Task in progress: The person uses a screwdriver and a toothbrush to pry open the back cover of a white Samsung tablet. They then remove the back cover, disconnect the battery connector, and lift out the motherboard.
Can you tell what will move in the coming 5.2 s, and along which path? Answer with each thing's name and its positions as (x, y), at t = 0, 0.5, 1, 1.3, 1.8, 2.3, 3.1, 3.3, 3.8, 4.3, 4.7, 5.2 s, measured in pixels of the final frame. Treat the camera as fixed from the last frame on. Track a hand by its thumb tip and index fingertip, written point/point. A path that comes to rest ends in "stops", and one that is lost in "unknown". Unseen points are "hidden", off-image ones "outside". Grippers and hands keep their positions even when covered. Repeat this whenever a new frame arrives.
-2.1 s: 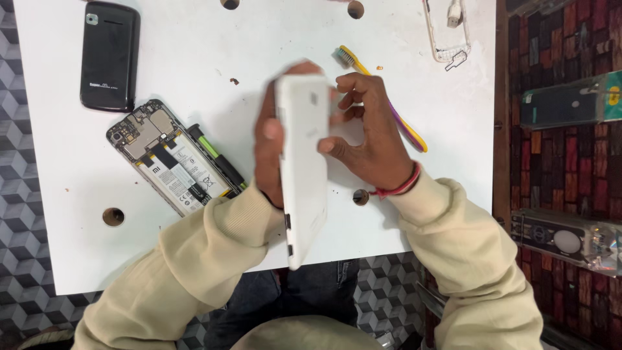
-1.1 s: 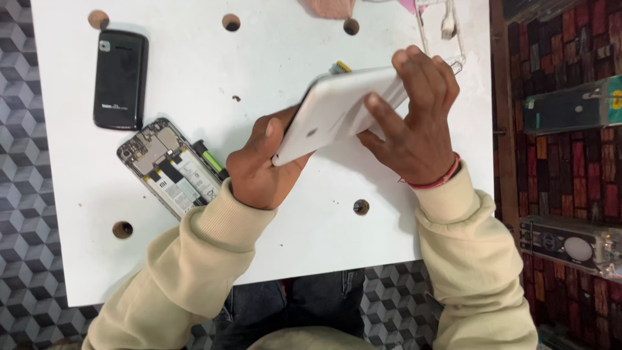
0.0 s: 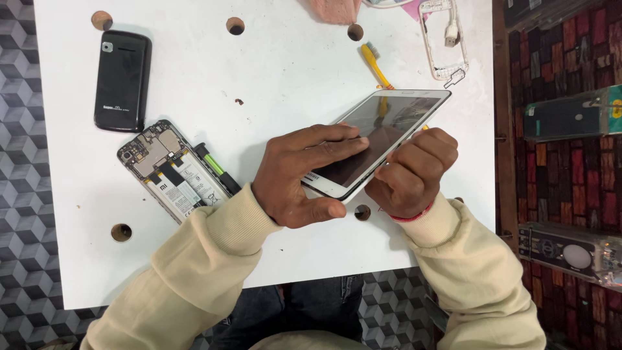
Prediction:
white Samsung tablet with cracked screen: (374, 142) (372, 142) (371, 142) (371, 142) (368, 147) (365, 143) (360, 142) (358, 141) (358, 137) (356, 133) (351, 134) (352, 138)
left hand: (343, 218)/(359, 143) (353, 213)/(360, 146) (355, 210)/(356, 146) (357, 209)/(355, 146) (333, 198)/(344, 144) (324, 185)/(340, 140) (316, 173)/(332, 135) (311, 170)/(330, 135) (306, 167)/(327, 134) (304, 155)/(325, 130) (289, 151)/(317, 128) (294, 164)/(318, 133)
right hand: (360, 149)/(383, 174) (342, 168)/(380, 180) (337, 171)/(377, 174) (351, 174)/(378, 180) (363, 147)/(393, 156) (357, 140)/(404, 133) (362, 136)/(411, 130) (363, 132)/(415, 124) (362, 137)/(421, 119) (364, 140)/(419, 115) (376, 132)/(429, 108) (359, 142)/(400, 119)

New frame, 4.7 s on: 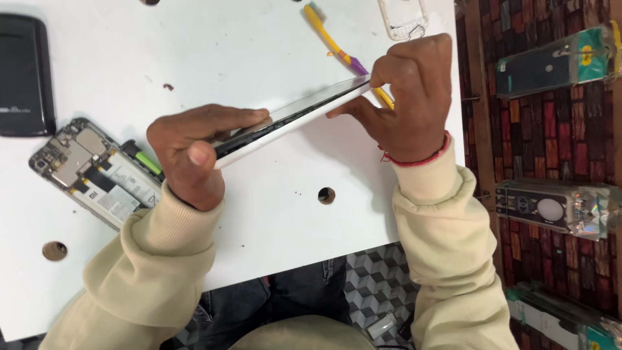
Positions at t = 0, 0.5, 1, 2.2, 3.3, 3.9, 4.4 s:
white Samsung tablet with cracked screen: (290, 119) (290, 124) (292, 124) (277, 119) (269, 109) (268, 131) (281, 136)
green and black screwdriver: (149, 163) (149, 163) (149, 163) (149, 163) hidden (462, 76) (431, 55)
left hand: (201, 154)/(253, 116) (210, 170)/(257, 121) (223, 164)/(261, 120) (176, 138)/(241, 119) (140, 98)/(217, 106) (151, 136)/(221, 119) (173, 153)/(233, 121)
right hand: (324, 111)/(375, 78) (305, 125)/(340, 96) (315, 103)/(345, 99) (299, 138)/(350, 99) (217, 208)/(203, 164) (467, 96)/(439, 79) (422, 75)/(403, 61)

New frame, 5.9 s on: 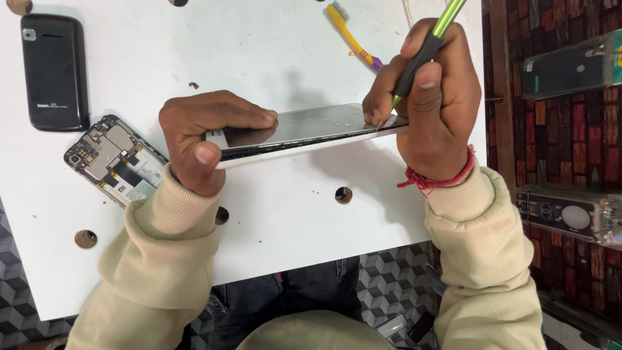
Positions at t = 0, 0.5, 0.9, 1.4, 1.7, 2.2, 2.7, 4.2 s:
white Samsung tablet with cracked screen: (306, 134) (307, 136) (304, 132) (307, 132) (303, 137) (301, 142) (307, 147) (308, 150)
green and black screwdriver: (428, 49) (412, 51) (411, 46) (469, 60) (481, 78) (482, 121) (471, 107) (488, 125)
left hand: (210, 155)/(264, 120) (216, 160)/(266, 121) (206, 146)/(261, 115) (194, 140)/(256, 117) (197, 149)/(256, 120) (205, 157)/(259, 126) (212, 171)/(262, 130) (230, 198)/(269, 141)
right hand: (434, 69)/(405, 67) (422, 78)/(391, 73) (423, 85)/(388, 77) (456, 100)/(433, 68) (431, 122)/(484, 62) (434, 150)/(447, 114) (433, 138)/(445, 105) (426, 170)/(431, 133)

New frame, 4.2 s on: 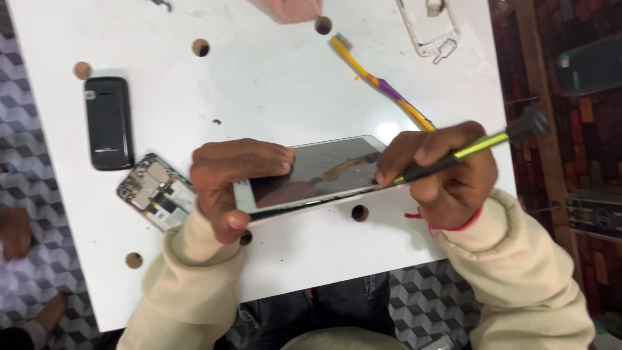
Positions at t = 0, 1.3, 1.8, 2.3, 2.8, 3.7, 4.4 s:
green and black screwdriver: (454, 157) (427, 260) (432, 246) (436, 229) (419, 263) (470, 174) (474, 152)
left hand: (240, 222)/(281, 167) (269, 234)/(284, 171) (275, 230)/(284, 168) (288, 248)/(293, 177) (302, 238)/(290, 173) (280, 226)/(282, 168) (283, 232)/(282, 174)
right hand: (419, 193)/(424, 157) (364, 256)/(391, 224) (381, 259)/(390, 220) (385, 244)/(389, 220) (363, 252)/(380, 231) (431, 183)/(473, 137) (446, 167)/(581, 100)

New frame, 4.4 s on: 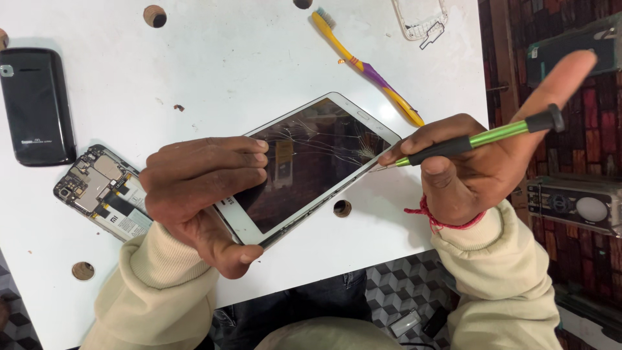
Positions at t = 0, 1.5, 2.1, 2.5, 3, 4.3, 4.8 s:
white Samsung tablet with cracked screen: (299, 167) (299, 161) (298, 164) (300, 168) (294, 155) (294, 155) (292, 161)
green and black screwdriver: (466, 143) (424, 234) (406, 240) (455, 133) (397, 222) hidden (323, 226)
left hand: (263, 244)/(258, 171) (267, 238)/(253, 166) (274, 237)/(254, 169) (283, 253)/(260, 178) (285, 232)/(253, 167) (294, 228)/(258, 172) (299, 234)/(262, 174)
right hand: (436, 159)/(581, 90) (454, 267)/(391, 190) (430, 273)/(390, 186) (427, 159)/(522, 127) (424, 263)/(377, 166) (313, 221)/(326, 187) (282, 214)/(273, 198)

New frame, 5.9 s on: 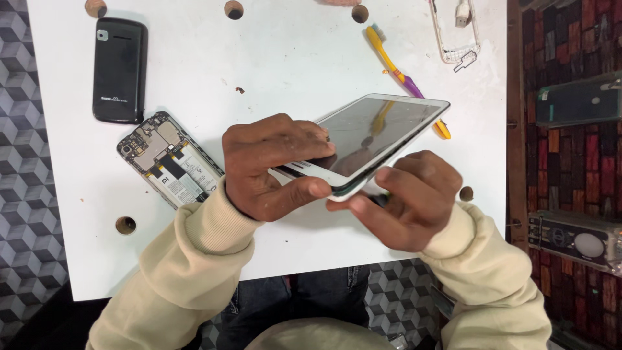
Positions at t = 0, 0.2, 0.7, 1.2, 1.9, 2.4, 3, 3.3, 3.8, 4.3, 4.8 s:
white Samsung tablet with cracked screen: (358, 144) (362, 146) (370, 185) (364, 192) (354, 186) (324, 160) (357, 210) (355, 209) (351, 208) (348, 210) (346, 214)
green and black screwdriver: (375, 197) (375, 197) hidden hidden hidden (453, 145) (494, 106) (515, 147) (502, 160) (491, 171) (483, 180)
left hand: (331, 195)/(329, 147) (340, 209)/(331, 152) (307, 250)/(353, 198) (339, 209)/(381, 132) (359, 257)/(365, 109) (321, 129)/(305, 61) (375, 224)/(376, 134) (375, 217)/(380, 134) (373, 213)/(378, 131) (374, 207)/(376, 136) (380, 202)/(380, 136)
right hand: (342, 195)/(354, 199) (353, 194)/(358, 205) (375, 230)/(401, 233) (393, 155)/(441, 136) (371, 150)/(395, 114) (484, 137)/(528, 104) (559, 96)/(558, 63) (567, 129)/(582, 79) (568, 154)/(582, 108) (550, 169)/(564, 127) (532, 180)/(556, 139)

